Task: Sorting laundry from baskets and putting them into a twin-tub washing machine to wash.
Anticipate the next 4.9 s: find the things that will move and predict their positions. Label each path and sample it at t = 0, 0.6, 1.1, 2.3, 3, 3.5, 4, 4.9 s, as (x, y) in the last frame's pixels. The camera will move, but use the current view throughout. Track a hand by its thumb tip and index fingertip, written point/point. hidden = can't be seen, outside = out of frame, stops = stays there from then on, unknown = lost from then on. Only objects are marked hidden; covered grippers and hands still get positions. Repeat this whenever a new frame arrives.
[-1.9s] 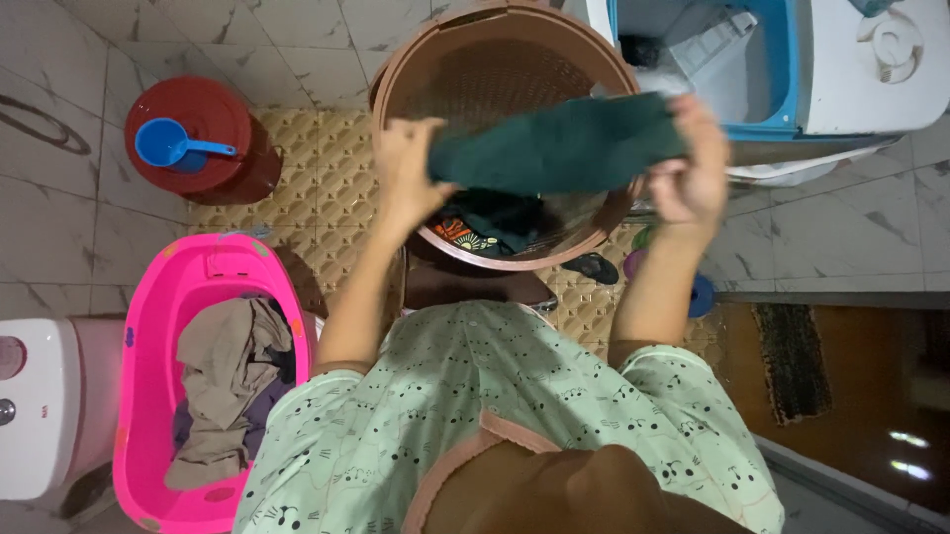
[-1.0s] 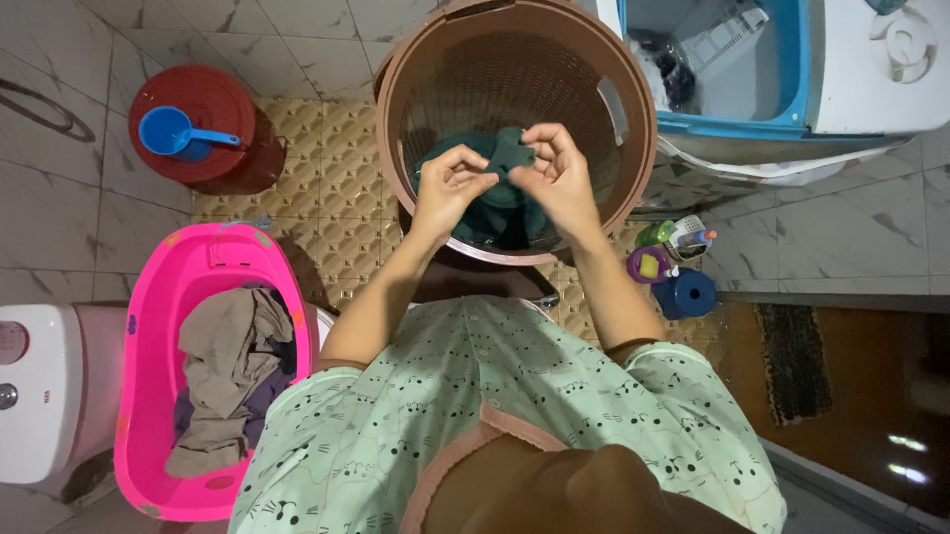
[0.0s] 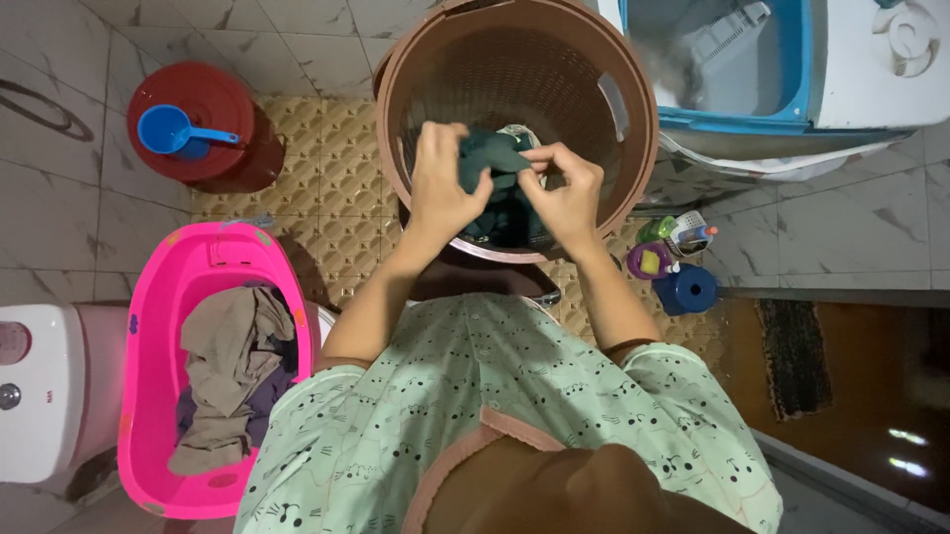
dark green garment: (496, 178) (449, 141) (530, 98) (320, 92) (188, 308) (118, 422) (222, 396) (225, 431)
left hand: (484, 166)/(463, 139) (404, 98)/(401, 75) (515, 182)/(477, 78) unknown
right hand: (526, 166)/(527, 152) (472, 227)/(462, 153) (585, 76)/(580, 70) (421, 51)/(423, 12) unknown

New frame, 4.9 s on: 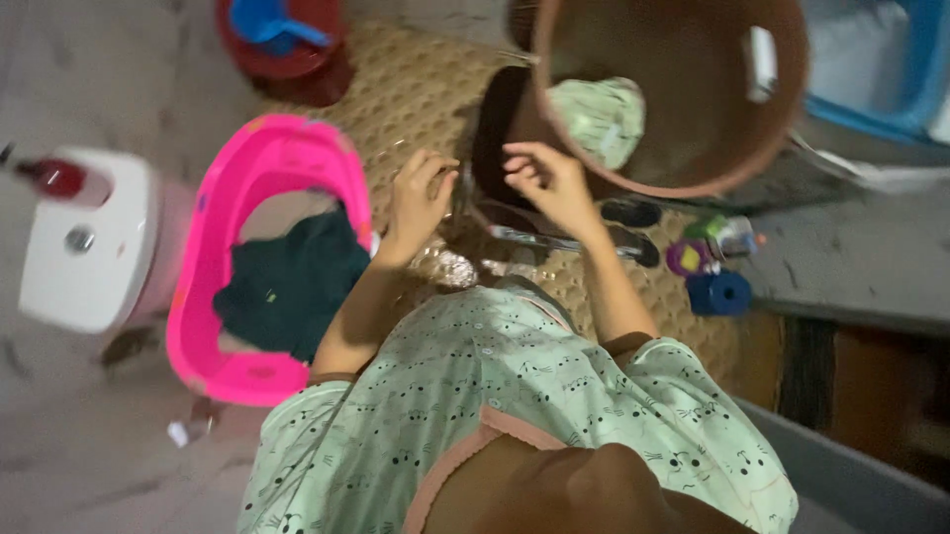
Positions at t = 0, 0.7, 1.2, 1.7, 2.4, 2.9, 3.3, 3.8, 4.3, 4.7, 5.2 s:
light green shirt with bear print: (598, 119) (579, 107) (580, 96) (604, 53) (623, 53) (618, 60) (602, 56) (604, 51) (597, 40) (616, 21) (624, 23)
left hand: (451, 172)/(452, 163) (580, 41)/(581, 32) (578, 68)/(575, 45) (613, 37)/(611, 0) (619, 42)/(617, 18) (626, 67)/(626, 31) (608, 31)/(614, 17) (615, 31)/(622, 26) (622, 41)/(606, 16) outside (607, 34)/(603, 6)
right hand: (512, 177)/(508, 148) (618, 63)/(617, 56) (603, 69)/(617, 68) outside (677, 14)/outside (656, 34)/(650, 15) (639, 60)/(638, 28) (639, 43)/(645, 21) (660, 30)/(659, 27) (688, 9)/(679, 11) (709, 11)/(697, 9)

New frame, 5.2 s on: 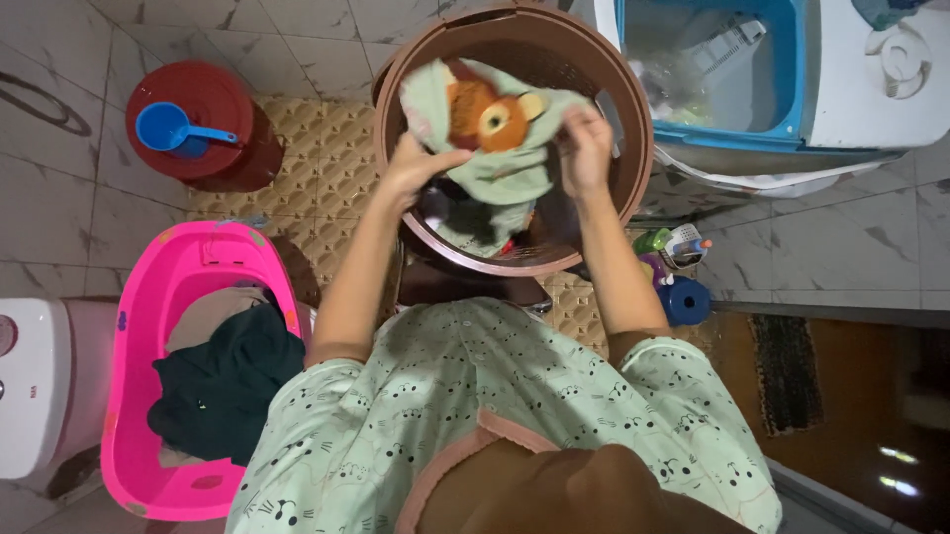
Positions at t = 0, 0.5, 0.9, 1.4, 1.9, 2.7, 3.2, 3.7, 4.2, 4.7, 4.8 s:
light green shirt with bear print: (490, 131) (507, 125) (521, 145) (495, 195) (504, 180) (495, 171) (468, 157) (489, 147) (321, 254) (294, 404) (265, 399)
left hand: (464, 154)/(457, 126) (485, 140)/(473, 135) (422, 135)/(433, 126) (492, 168)/(499, 147) (494, 171)/(498, 160) (484, 164)/(486, 151) (456, 138)/(465, 118) (415, 201)/(405, 188) (142, 364)/(108, 395) (183, 470)/(169, 467) (187, 476)/(175, 466)
right hand: (560, 114)/(550, 113) (518, 137)/(531, 102) (647, 95)/(639, 77) (506, 181)/(503, 153) (522, 140)/(515, 132) (525, 133)/(506, 119) (495, 129)/(494, 110) (591, 61)/(584, 40) (581, 141)/(593, 113) (269, 341)/(247, 354) (251, 364)/(234, 375)

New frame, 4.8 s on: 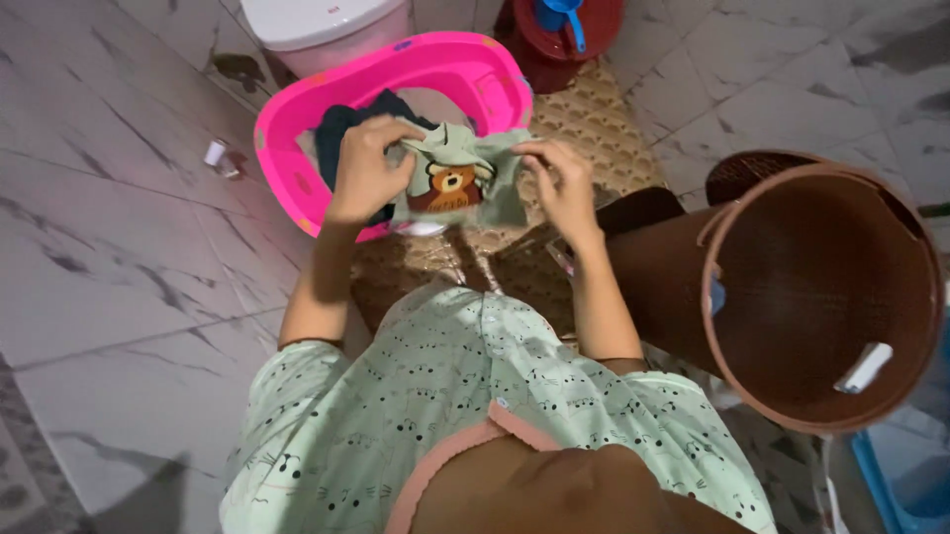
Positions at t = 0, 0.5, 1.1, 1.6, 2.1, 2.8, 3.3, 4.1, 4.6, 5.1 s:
light green shirt with bear print: (457, 178) (446, 128) (514, 193) stops
blue bottle with gold cap: outside outside outside outside outside outside outside (894, 384) (665, 292) (636, 304)
left hand: (411, 151)/(420, 137) (433, 124)/(442, 95) (636, 287)/(650, 286) (766, 490)/(788, 500) outside outside outside (730, 288)/(743, 273) (643, 268)/(655, 250) (640, 281)/(656, 257)
right hand: (531, 157)/(519, 148) (497, 162)/(481, 135) (658, 337)/(678, 330) outside outside outside outside (747, 316)/(802, 274) (637, 302)/(642, 256) (618, 291)/(608, 276)

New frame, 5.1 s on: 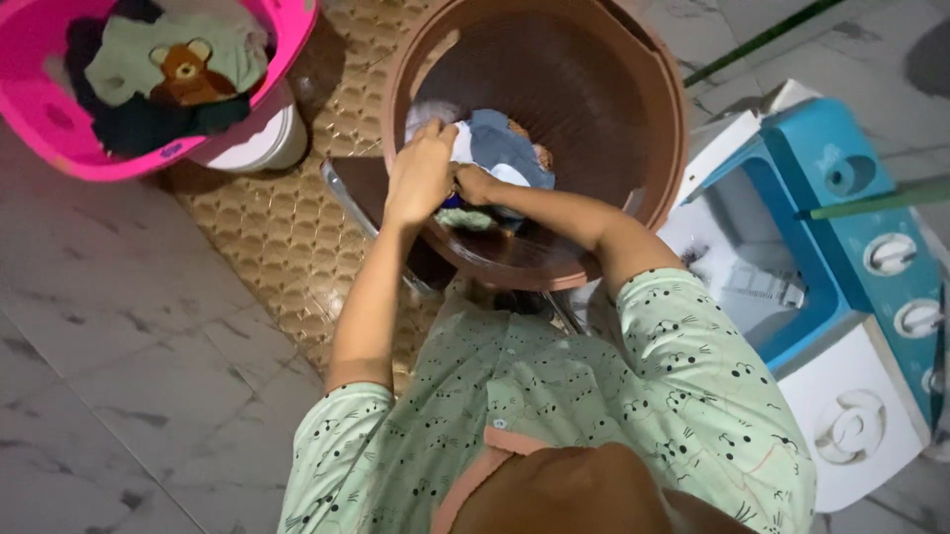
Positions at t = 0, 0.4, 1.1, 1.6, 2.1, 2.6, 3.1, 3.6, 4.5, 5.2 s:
blue bottle with gold cap: (453, 196) (500, 205) (680, 238) stops
white rectangular spin tub lid: (846, 418) (846, 418) (846, 418) (846, 418) (893, 312) (947, 387) stops
round cream slotted inner lid: hidden hidden hidden hidden (810, 377) (810, 377) (810, 377) (791, 369) (866, 315) (945, 368)
left hand: (436, 167)/(449, 133) (494, 165)/(499, 137) (715, 383)/(753, 380) (699, 380)/(745, 392) (884, 374)/(908, 341) (731, 367)/(759, 359) (723, 364)/(754, 357) (724, 369)/(759, 358) (879, 340)/(927, 328) (695, 250)/(706, 233)
right hand: (454, 184)/(442, 169) (508, 173)/(492, 137) (754, 422)/(778, 412) (719, 431)/(764, 425) outside (842, 415)/(858, 419) (730, 409)/(739, 409) (727, 404)/(737, 405) (949, 381)/outside outside

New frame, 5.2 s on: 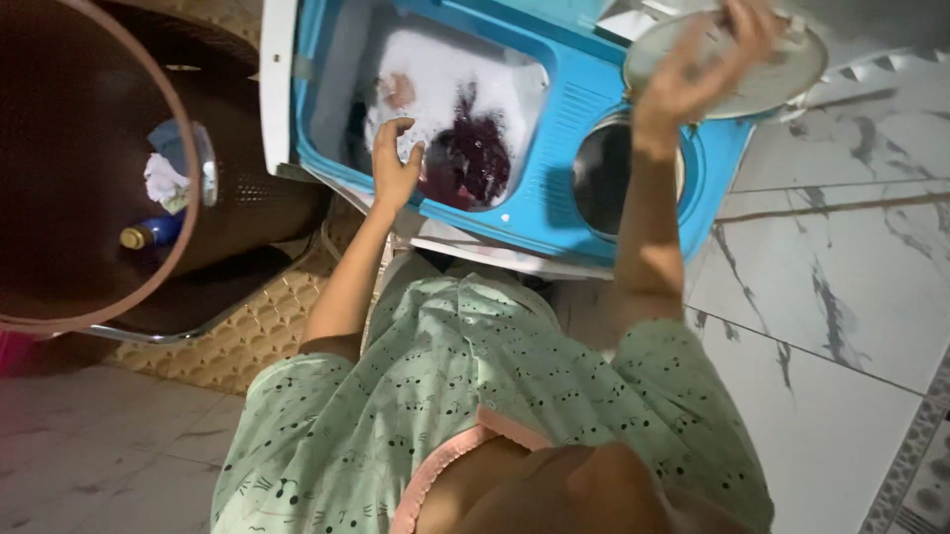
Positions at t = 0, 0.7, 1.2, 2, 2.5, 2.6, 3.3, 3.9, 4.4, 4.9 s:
round cream slotted inner lid: (724, 64) (767, 154) stops
dark maroon garment: (469, 157) (469, 157) (469, 157) (469, 157) (474, 142) (470, 139) (509, 187) (440, 222) (435, 200) (441, 196)
left hand: (420, 145)/(411, 123) (416, 124)/(402, 99) (421, 138)/(405, 112) (425, 169)/(419, 134) (435, 166)/(421, 141) (435, 164)/(422, 140) (487, 196)/(491, 147) (451, 151)/(448, 135) (422, 160)/(408, 136) (465, 141)/(464, 136)

